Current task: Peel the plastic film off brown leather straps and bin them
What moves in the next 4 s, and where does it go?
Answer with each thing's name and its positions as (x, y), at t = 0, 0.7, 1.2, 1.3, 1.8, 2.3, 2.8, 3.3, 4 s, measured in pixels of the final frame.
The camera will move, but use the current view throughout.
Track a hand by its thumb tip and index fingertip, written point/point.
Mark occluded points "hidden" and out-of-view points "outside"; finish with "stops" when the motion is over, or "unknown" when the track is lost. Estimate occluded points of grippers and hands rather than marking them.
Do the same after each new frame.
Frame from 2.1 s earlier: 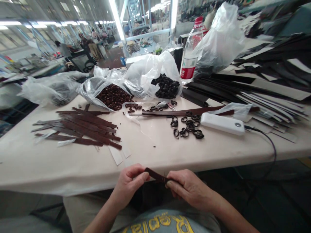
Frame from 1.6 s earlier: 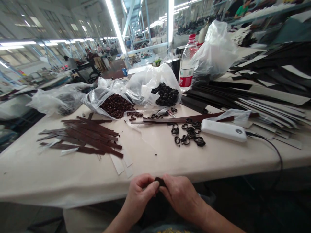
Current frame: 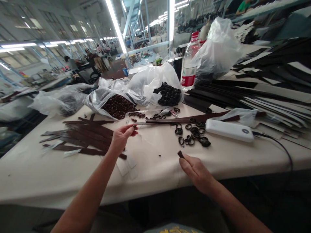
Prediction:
brown leather strap with plastic film: (182, 156) (155, 171) (157, 174) (157, 174) (158, 175) (154, 175) (156, 175) (155, 181) (148, 182)
small brown leather loop: (135, 127) (152, 170) (154, 173) (154, 173) (150, 171) (157, 176) (146, 170) (154, 180) (127, 167)
left hand: (134, 126)/(136, 125) (152, 167)/(157, 163) (156, 176)/(159, 171) (153, 173)/(156, 169) (148, 170)/(151, 166) (156, 178)/(159, 173) (145, 171)/(148, 166) (155, 184)/(157, 177) (130, 171)/(135, 161)
right hand: (179, 159)/(182, 169) (155, 176)/(157, 181) (156, 180)/(154, 190) (156, 180)/(154, 185) (160, 181)/(163, 181) (158, 182)/(158, 189) (162, 183)/(165, 180) (160, 190)/(155, 200) (163, 198)/(170, 205)

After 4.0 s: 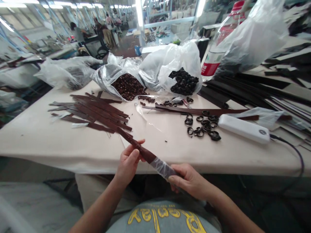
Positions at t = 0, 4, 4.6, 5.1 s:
brown leather strap: (204, 111) (184, 108) (185, 163) (206, 175)
right hand: (168, 178)/(172, 184) (186, 108)/(179, 106) (186, 159)/(181, 157) (232, 185)/(219, 164)

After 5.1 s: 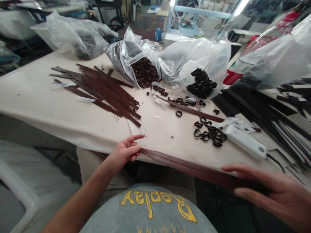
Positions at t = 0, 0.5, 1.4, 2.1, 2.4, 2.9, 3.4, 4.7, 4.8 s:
brown leather strap: (209, 175) (165, 165) (156, 157) (164, 156) (184, 145) (189, 143) (183, 142) (173, 154) (172, 155)
small brown leather loop: hidden hidden hidden hidden hidden hidden (157, 125) (172, 153) (172, 153)
left hand: (142, 145)/(145, 137) (156, 153)/(159, 144) (156, 152)/(158, 142) (163, 159)/(169, 158) (162, 127)/(162, 128) (152, 93)/(150, 93) (159, 124)/(161, 120) (172, 156)/(174, 152) (170, 152)/(172, 149)
right hand: (233, 188)/(223, 169) (168, 170)/(164, 170) (155, 159)/(154, 161) (167, 159)/(166, 165) (182, 148)/(179, 154) (189, 145)/(184, 152) (184, 144)/(181, 152) (171, 157)/(166, 160) (170, 158)/(168, 160)

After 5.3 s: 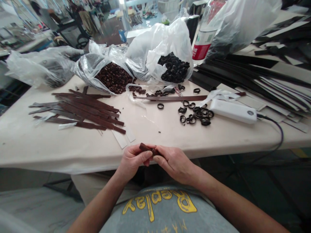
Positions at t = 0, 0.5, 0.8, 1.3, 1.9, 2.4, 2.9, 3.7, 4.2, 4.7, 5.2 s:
brown leather strap: (150, 150) (147, 152) (150, 155) (144, 154) (215, 140) (180, 166) (179, 140) hidden hidden (195, 121) (196, 126)
small brown leather loop: (154, 151) (154, 155) (146, 154) (153, 156) hidden hidden hidden hidden hidden hidden hidden
left hand: (151, 152)/(154, 148) (152, 156)/(154, 151) (146, 156)/(149, 149) (152, 161)/(153, 151) (170, 168)/(177, 161) (163, 177)/(171, 176) (149, 138)/(151, 127) (98, 126)/(101, 125) (69, 126)/(72, 125) (111, 106)/(111, 111) (133, 96)/(130, 99)
right hand: (154, 157)/(152, 158) (153, 161)/(152, 160) (158, 163)/(160, 166) (152, 160)/(153, 162) (254, 114)/(243, 123) unknown

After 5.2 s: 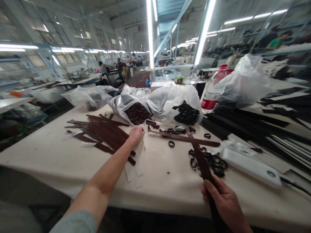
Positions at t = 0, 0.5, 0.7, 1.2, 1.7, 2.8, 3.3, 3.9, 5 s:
brown leather strap: (207, 175) (189, 172) (172, 167) (173, 163) (206, 168) (198, 220) (192, 205) (170, 182) (156, 185)
clear plastic film sleeve: (145, 134) (157, 156) (165, 181) (173, 168) (177, 175) (173, 190) (179, 196) (161, 167) (149, 172)
left hand: (147, 130)/(145, 132) (159, 158)/(154, 159) (167, 173)/(161, 170) (176, 193)/(179, 197) (165, 163)/(161, 169) (161, 152)/(159, 157) (173, 169)/(171, 169) (178, 189)/(178, 186) (148, 168)/(153, 167)
right hand: (204, 180)/(200, 177) (185, 173)/(179, 171) (169, 167)/(163, 164) (169, 164)/(164, 164) (203, 177)/(195, 176) (203, 227)/outside (192, 207)/(196, 228) (180, 200)/(180, 214) (164, 200)/(161, 194)

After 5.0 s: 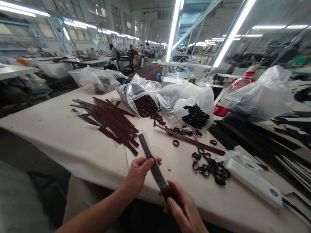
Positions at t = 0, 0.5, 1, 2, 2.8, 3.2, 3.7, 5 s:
brown leather strap: (160, 179) (144, 173) (142, 181) (143, 188) (144, 187) (144, 187) (145, 189) (136, 191)
clear plastic film sleeve: (154, 165) (127, 146) (127, 148) (129, 158) (134, 162) (139, 175) (142, 181) (132, 177)
left hand: (155, 161)/(159, 161) (124, 145)/(116, 127) (139, 172)/(143, 172) (137, 169)/(141, 168) (137, 167)/(141, 164) (138, 170)/(141, 165) (141, 173)/(143, 166) (128, 155)/(132, 157)
right hand: (167, 195)/(162, 189) (145, 179)/(144, 189) (142, 185)/(143, 198) (145, 193)/(145, 206) (147, 192)/(148, 207) (147, 194)/(148, 207) (146, 195)/(147, 209) (140, 199)/(142, 217)

